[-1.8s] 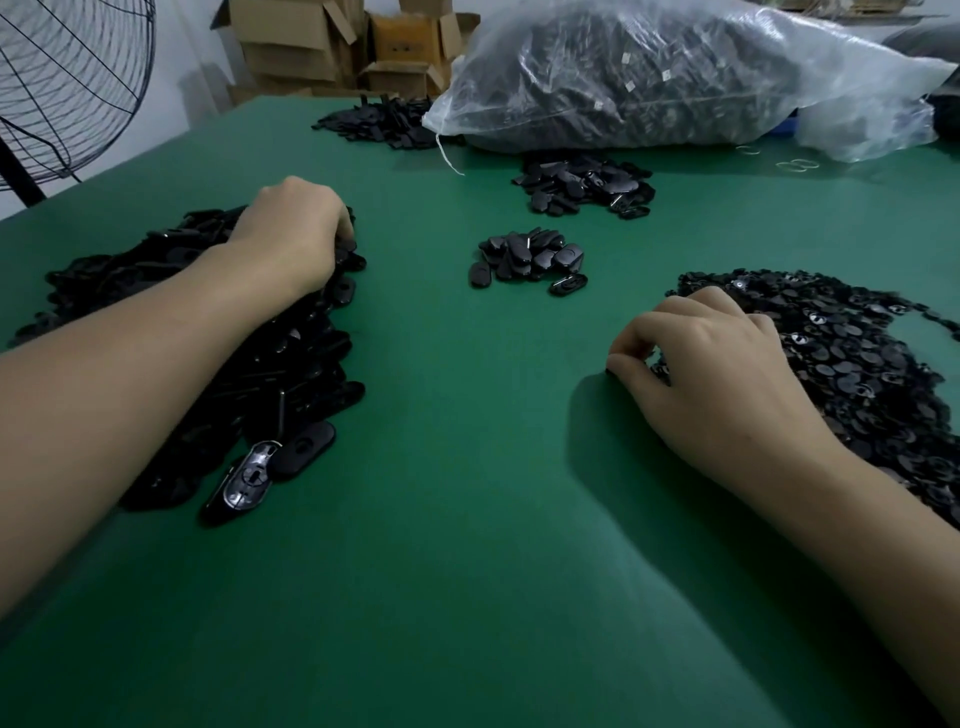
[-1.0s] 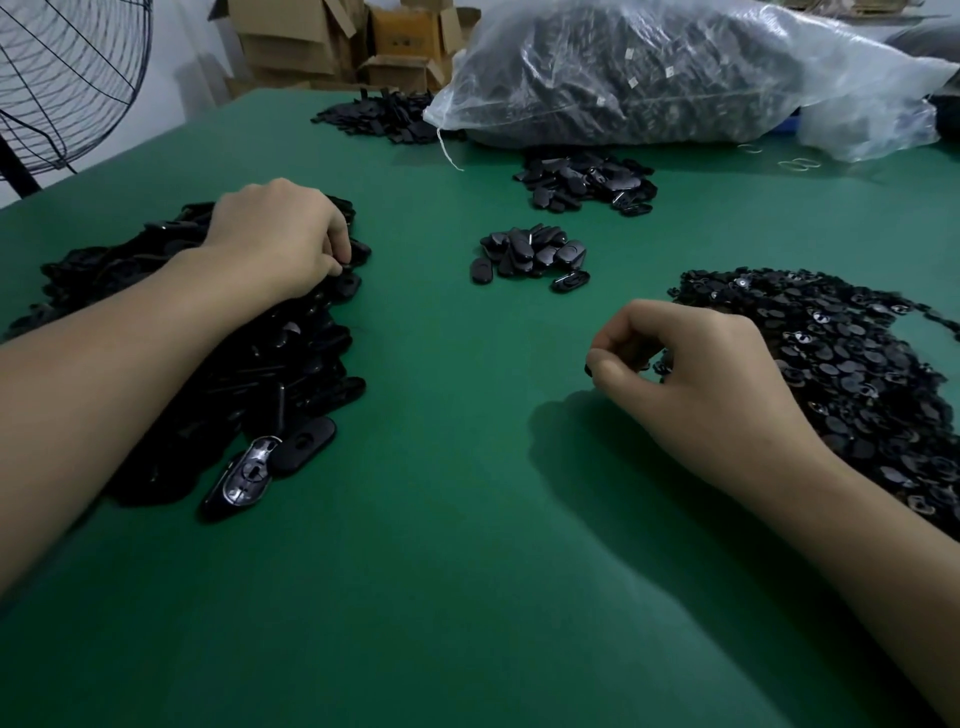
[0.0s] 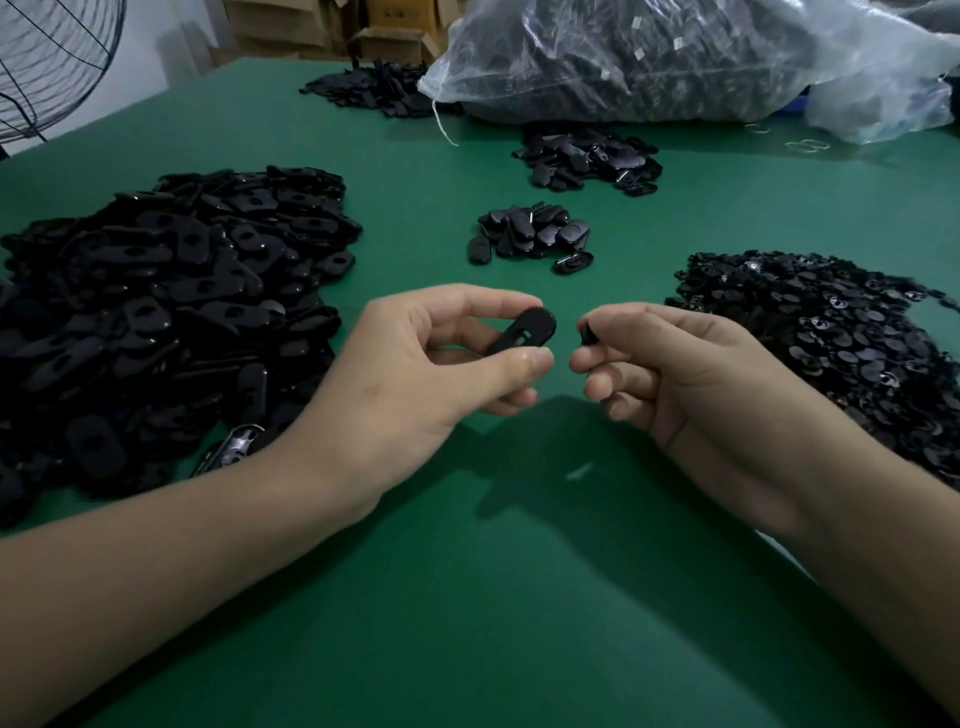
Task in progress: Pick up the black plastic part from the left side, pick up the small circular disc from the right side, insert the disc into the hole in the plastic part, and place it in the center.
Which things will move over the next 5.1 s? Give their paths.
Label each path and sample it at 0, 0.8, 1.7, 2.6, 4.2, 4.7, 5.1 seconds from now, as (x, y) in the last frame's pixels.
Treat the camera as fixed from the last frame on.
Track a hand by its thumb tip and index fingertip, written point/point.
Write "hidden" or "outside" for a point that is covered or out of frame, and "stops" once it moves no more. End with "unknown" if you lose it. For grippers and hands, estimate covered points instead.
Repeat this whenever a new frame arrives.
black oval plastic part: (522, 333) (501, 332) (503, 347) (541, 334) (528, 332) (545, 336) (545, 337)
small black disc: (586, 332) (574, 338) (550, 343) (552, 336) hidden hidden hidden
left hand: (544, 362)/(537, 315) (512, 343)/(555, 310) (532, 354)/(531, 372) (550, 377)/(545, 363) (526, 351)/(536, 346) (533, 360)/(547, 348) (523, 342)/(532, 337)
right hand: (600, 323)/(582, 332) (592, 330)/(565, 341) (560, 349)/(555, 364) (566, 344)/(566, 356) (553, 365)/(539, 366) (540, 369)/(548, 354) (552, 370)/(560, 353)

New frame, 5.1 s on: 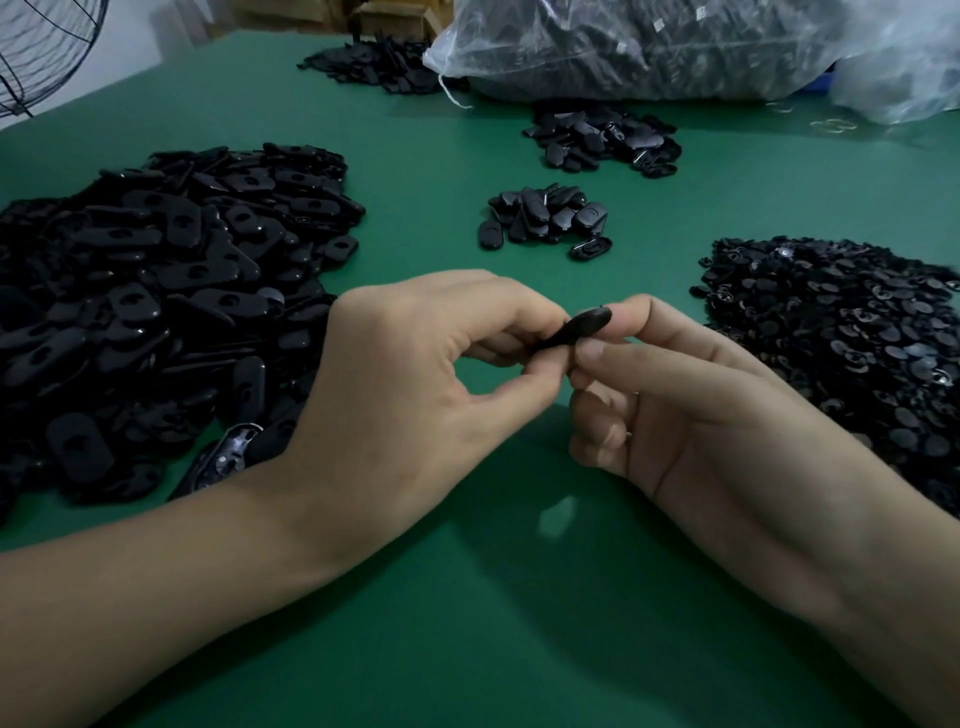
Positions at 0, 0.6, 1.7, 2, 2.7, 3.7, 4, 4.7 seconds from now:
black oval plastic part: (571, 330) (572, 349) (552, 205) (532, 204) hidden hidden hidden hidden
black oval plastic part: hidden hidden hidden hidden hidden (382, 235) (520, 300) (529, 360)
small black disc: hidden hidden (677, 344) (679, 335) (617, 337) (613, 323) (603, 323) (587, 345)
left hand: (545, 336)/(556, 330) (550, 338)/(552, 349) (580, 233)/(572, 174) (563, 221)/(546, 173) (366, 261)/(354, 237) (385, 250)/(406, 230) (513, 278)/(524, 262) (510, 334)/(534, 310)
right hand: (581, 367)/(590, 349) (586, 383)/(599, 354) (701, 291)/(694, 291) (669, 337)/(681, 335) (625, 329)/(621, 338) (622, 330)/(624, 337) (600, 334)/(600, 323) (612, 367)/(580, 337)

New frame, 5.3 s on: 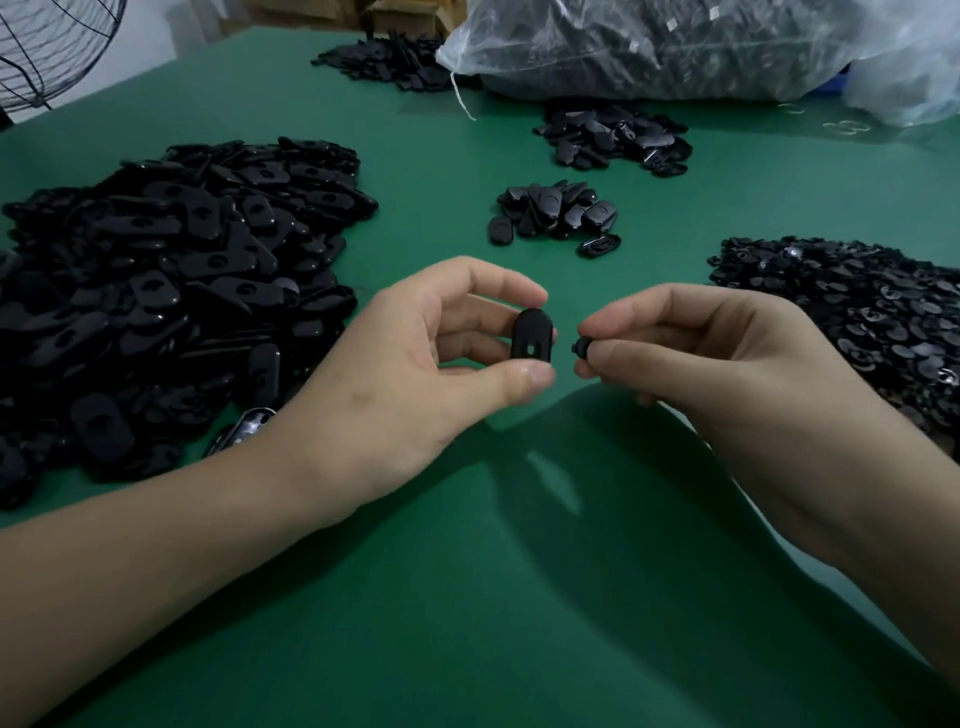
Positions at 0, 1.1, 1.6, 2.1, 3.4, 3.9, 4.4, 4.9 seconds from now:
black oval plastic part: (531, 344) (566, 338) (565, 345) hidden (572, 327) (578, 322) (595, 335) (578, 328)
left hand: (541, 380)/(540, 312) (554, 381)/(556, 332) (561, 390)/(565, 347) unknown
right hand: (611, 361)/(585, 338) (592, 350)/(586, 347) (592, 365)/(573, 361) unknown

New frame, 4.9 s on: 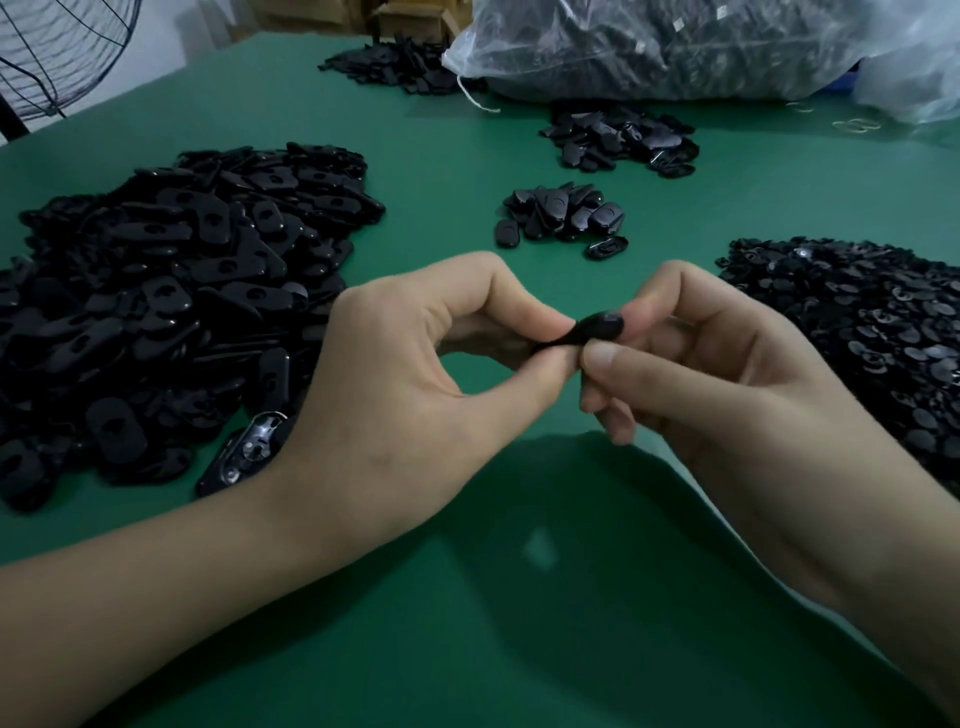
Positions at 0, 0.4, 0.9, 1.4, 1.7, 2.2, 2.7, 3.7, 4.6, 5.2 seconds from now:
black oval plastic part: (585, 332) (576, 341) (543, 242) hidden hidden hidden hidden hidden hidden hidden
black oval plastic part: hidden hidden hidden hidden hidden (381, 216) (384, 196) (540, 337) (536, 341) (545, 342)
small black disc: hidden hidden hidden hidden hidden (652, 342) (652, 341) (602, 333) (621, 332) (601, 337)
left hand: (573, 352)/(561, 343) (577, 383)/(585, 278) (560, 268)/(560, 227) (535, 187)/(503, 159) (339, 197)/(351, 208) (379, 218)/(373, 198) (394, 208)/(386, 175) (521, 348)/(562, 293) (527, 340)/(556, 303) (546, 343)/(557, 295)
right hand: (582, 361)/(626, 354) (604, 337)/(600, 363) (595, 357)/(585, 350) (659, 346)/(679, 329) (686, 335)/(690, 346) (664, 341)/(656, 331) (666, 337)/(680, 341) (621, 341)/(594, 345) (616, 351)/(650, 337) (614, 348)/(591, 335)

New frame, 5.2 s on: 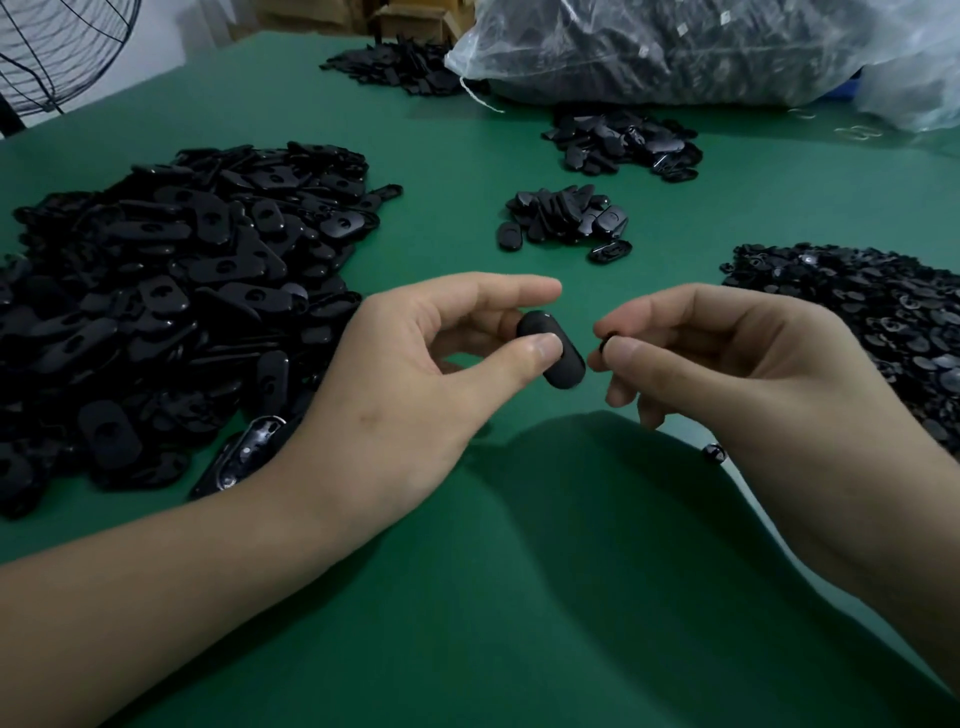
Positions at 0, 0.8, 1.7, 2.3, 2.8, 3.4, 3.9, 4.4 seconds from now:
black oval plastic part: (550, 348) (580, 338) (586, 364) (594, 354) (595, 356) (594, 340) (595, 352) (597, 354)
small black disc: (609, 344) (598, 350) (592, 367) hidden hidden hidden hidden hidden
left hand: (552, 349)/(564, 300) (566, 382)/(572, 337) (573, 407)/(581, 376) (585, 392)/(592, 365) (583, 371)/(591, 359) (574, 365)/(585, 340) unknown
right hand: (623, 356)/(598, 342) (592, 360)/(629, 305) (600, 374)/(625, 350) (597, 365)/(620, 326) (618, 377)/(601, 343) (605, 393)/(582, 356) (612, 398)/(589, 356) (593, 406)/(604, 368)

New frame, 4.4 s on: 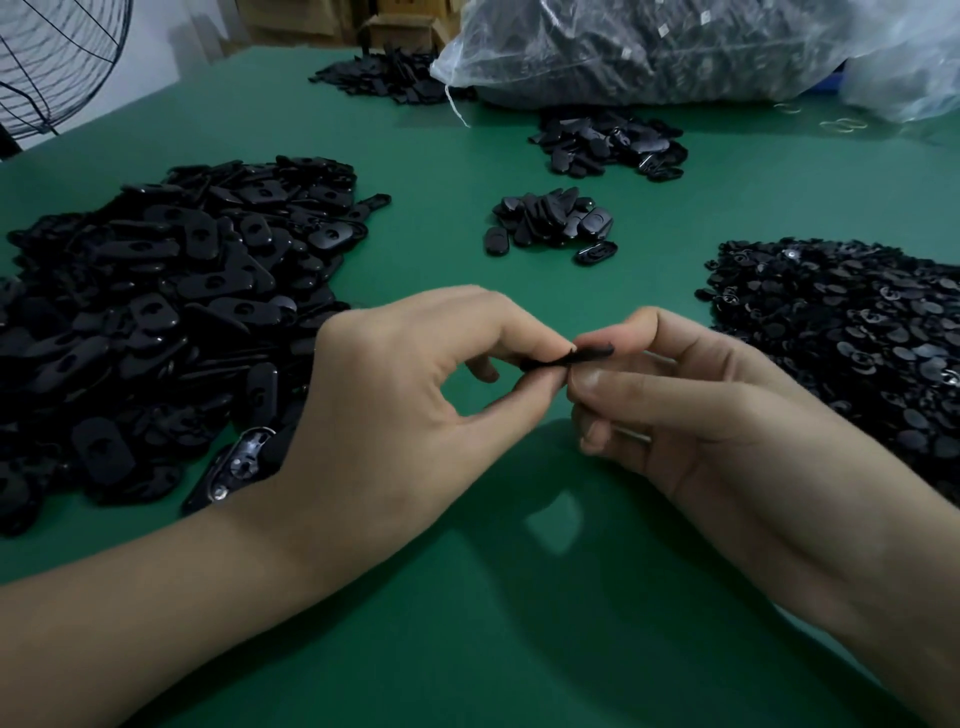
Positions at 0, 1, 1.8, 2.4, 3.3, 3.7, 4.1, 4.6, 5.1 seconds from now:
black oval plastic part: (570, 357) (531, 195) (547, 230) stops
black oval plastic part: hidden hidden hidden (412, 165) (533, 351) (547, 343) (508, 341) (512, 358) (520, 359)
small black disc: hidden hidden hidden (634, 336) (602, 338) (602, 330) (598, 333) (585, 350) (577, 352)
left hand: (551, 357)/(554, 355) (553, 211)/(533, 169) (391, 210)/(372, 221) (404, 170)/(418, 164) (516, 386)/(528, 308) (527, 384)/(537, 328) (492, 342)/(523, 324) (507, 354)/(541, 334) (526, 377)/(541, 312)
right hand: (571, 408)/(581, 370) (694, 290)/(673, 293) (663, 336)/(667, 348) (638, 316)/(641, 330) (624, 342)/(600, 338) (623, 336)/(607, 321) (616, 354)/(596, 322) (618, 372)/(566, 334) (601, 376)/(568, 336)

